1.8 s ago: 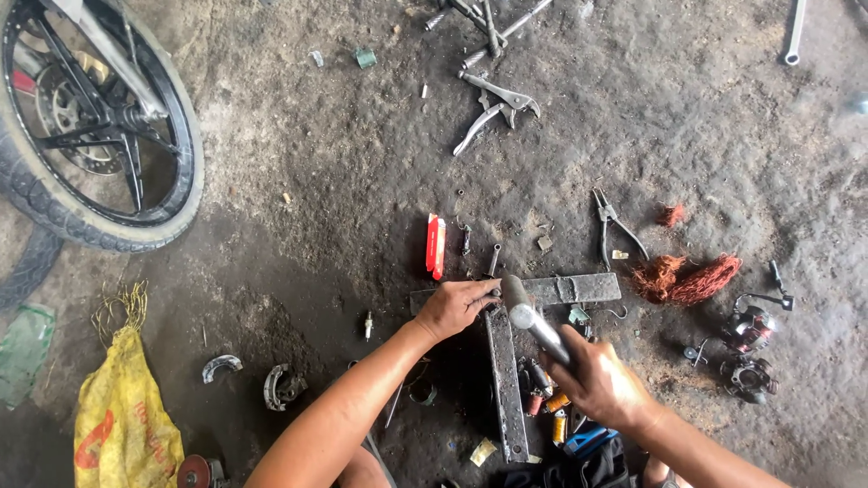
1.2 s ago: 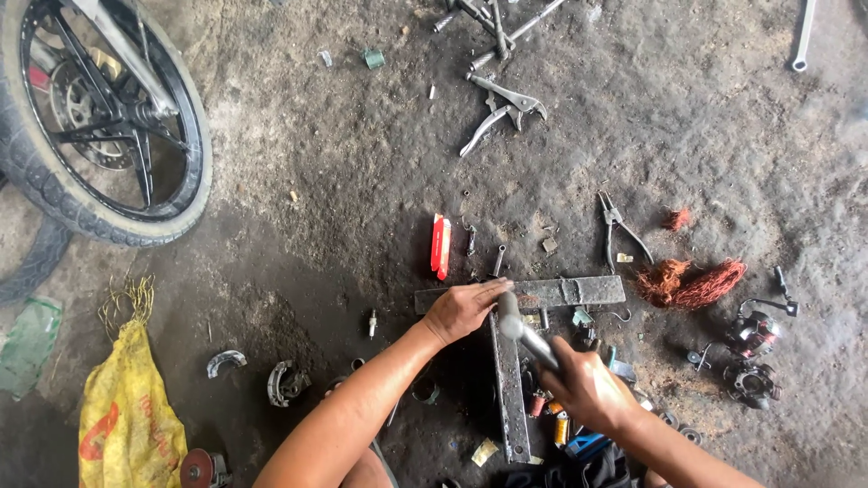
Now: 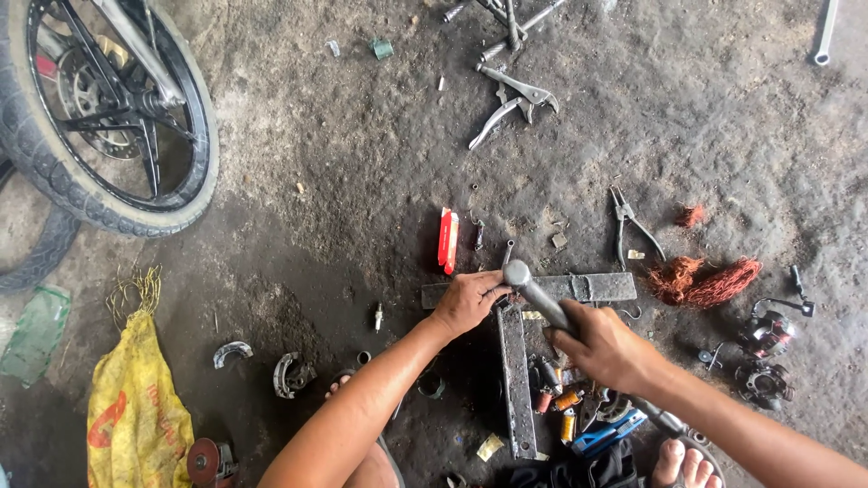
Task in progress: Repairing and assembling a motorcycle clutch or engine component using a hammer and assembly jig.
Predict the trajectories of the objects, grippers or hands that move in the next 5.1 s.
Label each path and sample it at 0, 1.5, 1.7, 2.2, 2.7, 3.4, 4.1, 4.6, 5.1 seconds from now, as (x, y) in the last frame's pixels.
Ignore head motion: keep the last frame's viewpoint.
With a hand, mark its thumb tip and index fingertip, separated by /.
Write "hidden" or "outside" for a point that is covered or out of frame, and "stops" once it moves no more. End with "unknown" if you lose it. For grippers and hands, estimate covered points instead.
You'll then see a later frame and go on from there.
steel hammer: (549, 309) (553, 303) (548, 308) (551, 307) (544, 311) (550, 309) (547, 315) (500, 460) hidden
small metal punch: hidden (507, 279) hidden hidden hidden (511, 285) (491, 270) (477, 259) hidden
left hand: (509, 290)/(508, 276) (506, 287)/(508, 273) (508, 290)/(507, 277) (508, 293)/(507, 277) (508, 293)/(506, 279) (506, 291)/(506, 277) (507, 289)/(509, 274) (480, 257)/(484, 261) (502, 317)/(484, 254)
right hand: (551, 334)/(561, 339) (549, 330)/(562, 330) (547, 332)/(558, 333) (553, 338)/(562, 336) (549, 337)/(558, 331) (551, 341)/(553, 332) (548, 346)/(557, 343) (600, 432)/(618, 433) (611, 408)/(620, 404)

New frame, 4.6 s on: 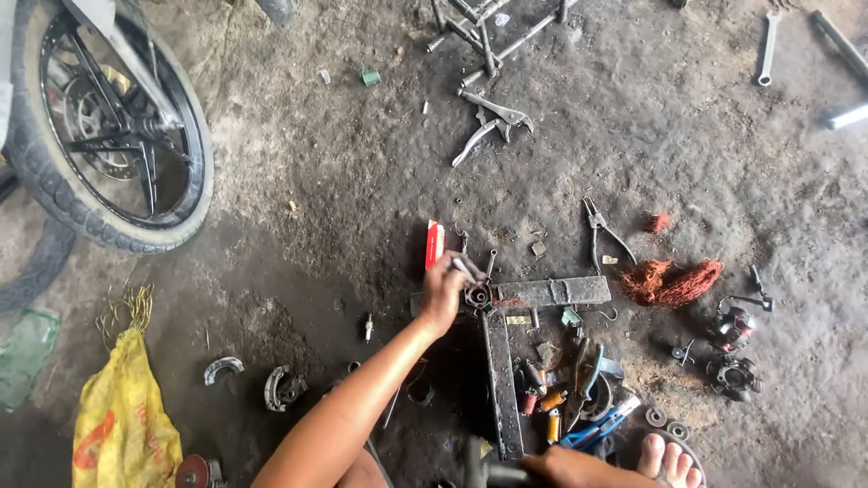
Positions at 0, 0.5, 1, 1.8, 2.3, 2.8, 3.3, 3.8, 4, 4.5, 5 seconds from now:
round black stator core: (477, 296) (484, 297) (490, 297) (503, 294) (517, 308) (549, 302) (625, 333) (647, 338) (653, 339) stops
left hand: (467, 266)/(471, 271) (489, 324)/(471, 265) (488, 313)/(475, 265) (493, 312)/(486, 260) (508, 325)/(498, 274) (520, 314)/(515, 256) (569, 337)/(565, 285) (577, 340)/(576, 300) (585, 339)/(578, 296) (585, 339)/(584, 301) (590, 341)/(580, 295)
right hand: (589, 438)/(608, 439) (598, 412)/(607, 408) (554, 330)/(560, 309) (562, 344)/(561, 332) (556, 347)/(557, 336) (566, 326)/(572, 284) (593, 326)/(583, 310) (611, 321)/(596, 311) stops

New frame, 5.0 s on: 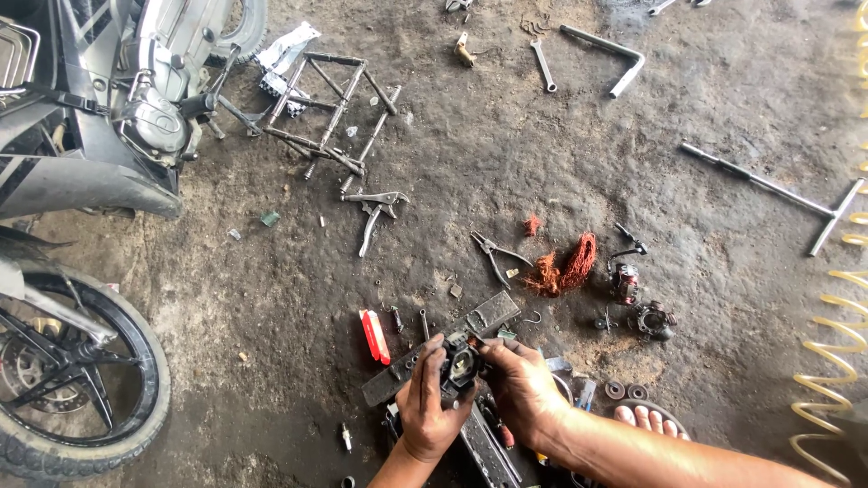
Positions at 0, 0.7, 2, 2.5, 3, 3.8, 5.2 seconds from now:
round black stator core: (461, 365) (456, 366) (465, 382) (468, 385) (469, 395) (455, 382) (444, 405)
left hand: (475, 378)/(437, 346) (472, 395)/(444, 334) (470, 415)/(452, 344) (473, 425)/(460, 349) (468, 432)/(454, 352) (456, 415)/(454, 358) (442, 389)/(450, 413)
right hand: (485, 347)/(477, 347) (490, 348)/(484, 344) (494, 393)/(481, 363) (496, 389)/(497, 374) (501, 392)/(503, 386) (516, 407)/(500, 389) (488, 403)/(482, 383)

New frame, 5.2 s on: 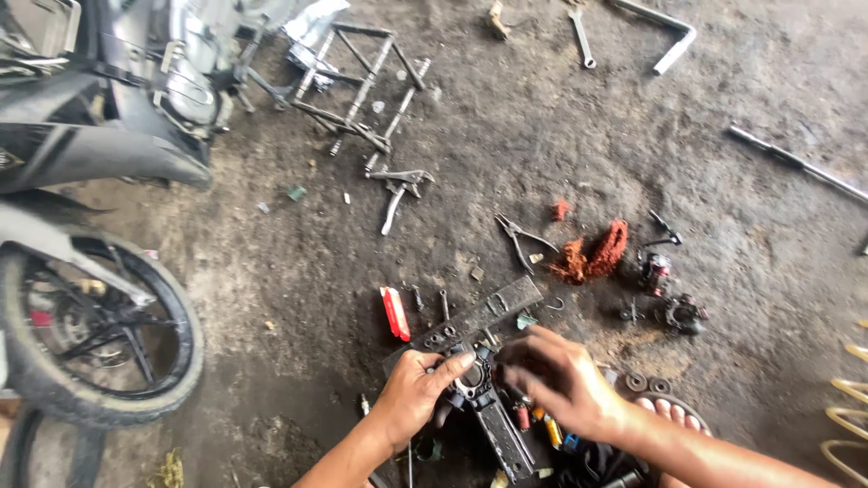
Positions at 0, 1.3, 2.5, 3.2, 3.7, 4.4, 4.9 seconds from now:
round black stator core: (469, 374) (462, 418) (436, 409) (438, 399) (442, 382) (448, 390) (445, 402)
left hand: (468, 358)/(475, 382) (457, 393)/(466, 417) (435, 401)/(435, 414) (442, 395)/(428, 421) (450, 395)/(447, 394) (460, 405)/(449, 392) (457, 414)/(442, 393)
right hand: (513, 377)/(509, 357) (495, 429)/(483, 403) (488, 387)/(485, 391) (490, 421)/(464, 380) (477, 409)/(469, 356) (480, 407)/(469, 358) (479, 403)/(472, 374)

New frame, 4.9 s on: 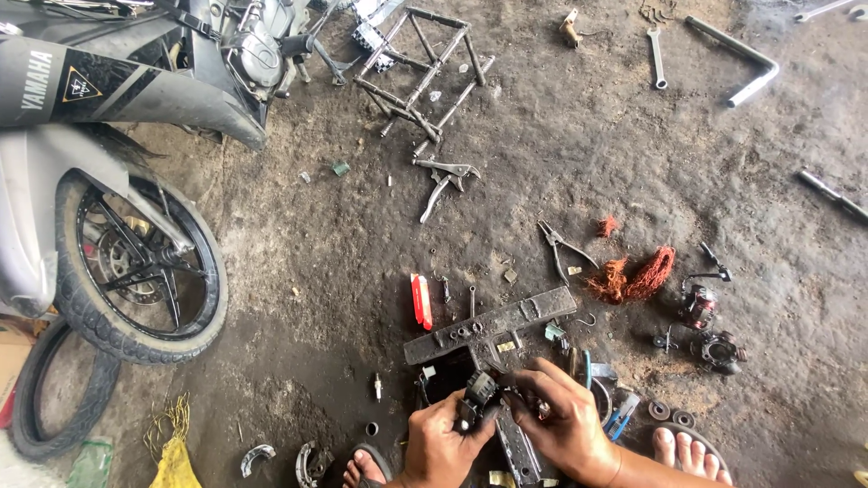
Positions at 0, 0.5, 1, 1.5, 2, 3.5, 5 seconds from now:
left hand: (495, 410)/(479, 388) (491, 409)/(484, 405) (493, 409)/(485, 420) (487, 396)/(473, 420) (485, 396)/(488, 408) (488, 425)/(473, 414) (491, 397)/(490, 404)
right hand: (514, 405)/(510, 374) (526, 414)/(506, 375) (520, 417)/(510, 388) (521, 406)/(526, 381) (528, 406)/(527, 385) (541, 387)/(534, 383) (522, 427)/(525, 386)

